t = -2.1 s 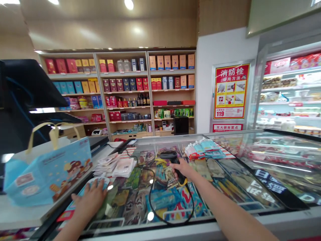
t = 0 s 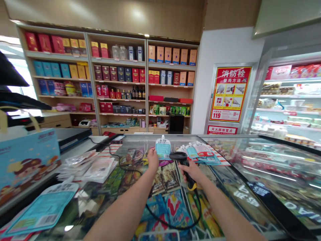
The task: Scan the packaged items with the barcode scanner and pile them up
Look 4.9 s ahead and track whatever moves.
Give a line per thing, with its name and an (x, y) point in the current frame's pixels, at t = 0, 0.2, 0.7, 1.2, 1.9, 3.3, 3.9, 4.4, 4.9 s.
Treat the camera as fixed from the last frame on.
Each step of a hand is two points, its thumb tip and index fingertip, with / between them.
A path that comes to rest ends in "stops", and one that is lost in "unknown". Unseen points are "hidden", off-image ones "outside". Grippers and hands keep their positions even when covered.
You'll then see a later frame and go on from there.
black and yellow barcode scanner: (184, 165) (184, 166) (183, 166) (179, 168) (125, 186) (178, 156) (193, 149) (186, 158) (182, 165)
blue spouted pouch: (163, 149) (163, 149) (163, 149) (159, 152) (60, 201) (55, 220) stops
red and white spouted pouch: hidden hidden hidden hidden hidden hidden (180, 152) (164, 155) (161, 149)
left hand: (156, 150)/(157, 149) (157, 150)/(157, 149) (156, 151)/(157, 150) (153, 152)/(153, 152) (52, 194)/(60, 190) (134, 174)/(136, 167) (181, 156)/(178, 155) (158, 154)/(157, 156) (153, 151)/(154, 152)
right hand: (177, 166)/(181, 167) (178, 167)/(181, 167) (178, 167)/(181, 169) (171, 169)/(176, 174) (112, 192)/(122, 187) (172, 156)/(176, 158) (187, 151)/(190, 152) (180, 156)/(181, 158) (175, 164)/(179, 168)

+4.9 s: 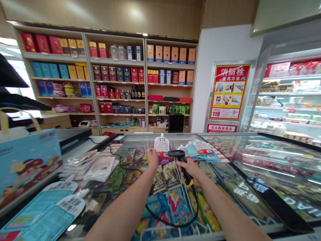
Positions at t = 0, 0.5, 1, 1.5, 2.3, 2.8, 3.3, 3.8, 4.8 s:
black and yellow barcode scanner: (182, 163) (182, 164) (178, 164) (135, 182) (126, 182) (183, 156) (189, 155) (188, 159) (185, 162)
red and white spouted pouch: (161, 147) (162, 147) (158, 148) (110, 166) (54, 206) stops
red and white spouted pouch: hidden hidden hidden hidden hidden hidden (178, 153) (169, 143) (167, 145)
left hand: (153, 150)/(154, 151) (153, 151)/(154, 152) (151, 151)/(151, 152) (95, 168)/(93, 172) (93, 172)/(94, 170) (174, 155)/(174, 158) (173, 154)/(174, 155) (162, 147)/(163, 148) (159, 149)/(161, 150)
right hand: (175, 162)/(179, 166) (175, 164)/(180, 167) (171, 164)/(176, 167) (125, 186)/(132, 184) (115, 186)/(123, 183) (176, 155)/(181, 158) (182, 154)/(186, 156) (181, 157)/(185, 159) (178, 161)/(182, 162)

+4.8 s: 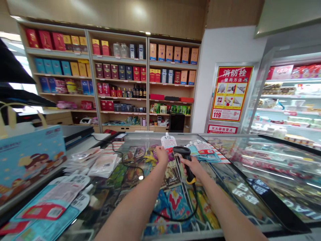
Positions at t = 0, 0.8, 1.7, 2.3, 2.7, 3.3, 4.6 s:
black and yellow barcode scanner: (186, 161) (118, 181) (153, 169) (194, 158) (195, 157) (187, 167) (187, 169)
red and white spouted pouch: (169, 144) (87, 178) (58, 190) stops
red and white spouted pouch: hidden hidden hidden hidden (182, 152) (163, 151) hidden
left hand: (161, 148)/(162, 148) (71, 178)/(68, 182) (116, 168)/(115, 166) (180, 153)/(179, 154) (179, 153)/(178, 154) (159, 150)/(158, 151) unknown
right hand: (179, 159)/(183, 161) (105, 184)/(114, 180) (145, 168)/(151, 169) (187, 157)/(191, 159) (188, 155)/(191, 159) (180, 168)/(184, 167) (178, 168)/(183, 170)

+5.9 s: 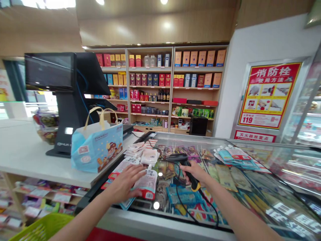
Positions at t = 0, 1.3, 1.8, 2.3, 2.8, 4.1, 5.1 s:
black and yellow barcode scanner: (185, 167) (226, 156) (230, 154) (225, 161) (225, 164) (216, 164) (181, 167)
red and white spouted pouch: (146, 184) (163, 173) stops
blue spouted pouch: hidden hidden hidden (200, 145) (202, 143) (191, 146) (140, 168)
left hand: (138, 187)/(146, 173) (211, 155)/(210, 157) unknown
right hand: (179, 167)/(183, 169) (219, 154)/(222, 156) (223, 153)/(226, 155) (218, 159)/(222, 162) (217, 163)/(222, 166) (210, 163)/(213, 166) (175, 168)/(178, 170)

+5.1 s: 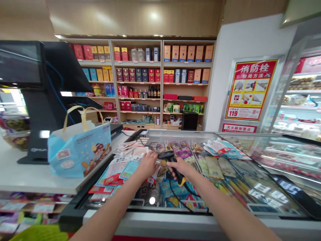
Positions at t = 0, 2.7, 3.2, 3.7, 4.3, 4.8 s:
black and yellow barcode scanner: (172, 163) (211, 155) (211, 156) (207, 157) (177, 163) (155, 169)
blue spouted pouch: (131, 168) (137, 172) stops
red and white spouted pouch: hidden hidden (189, 140) (190, 143) (148, 153) (129, 166)
right hand: (166, 164)/(170, 166) (204, 153)/(207, 155) (205, 154)/(209, 158) (201, 154)/(204, 156) (171, 164)/(174, 164) (148, 171)/(152, 170)

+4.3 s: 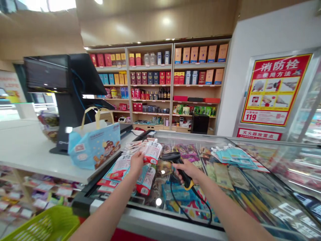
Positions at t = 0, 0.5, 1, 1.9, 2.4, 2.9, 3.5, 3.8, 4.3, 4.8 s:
black and yellow barcode scanner: (179, 166) (157, 169) (182, 159) (217, 150) (219, 152) (221, 154) (221, 161) (219, 163) (219, 163) (203, 163)
red and white spouted pouch: (152, 153) (134, 163) (130, 162) stops
blue spouted pouch: hidden hidden hidden hidden hidden hidden (196, 146) (196, 145) (197, 146) (185, 149)
left hand: (146, 154)/(146, 154) (124, 164)/(128, 159) (162, 155)/(164, 153) (217, 149)/(216, 149) unknown
right hand: (172, 165)/(175, 166) (149, 170)/(153, 170) (175, 159)/(179, 161) (212, 158)/(213, 153) (215, 157)/(217, 157) (215, 157)/(218, 157) (214, 159)/(217, 162) (212, 161)/(217, 166) (211, 162)/(216, 166) (196, 161)/(199, 164)

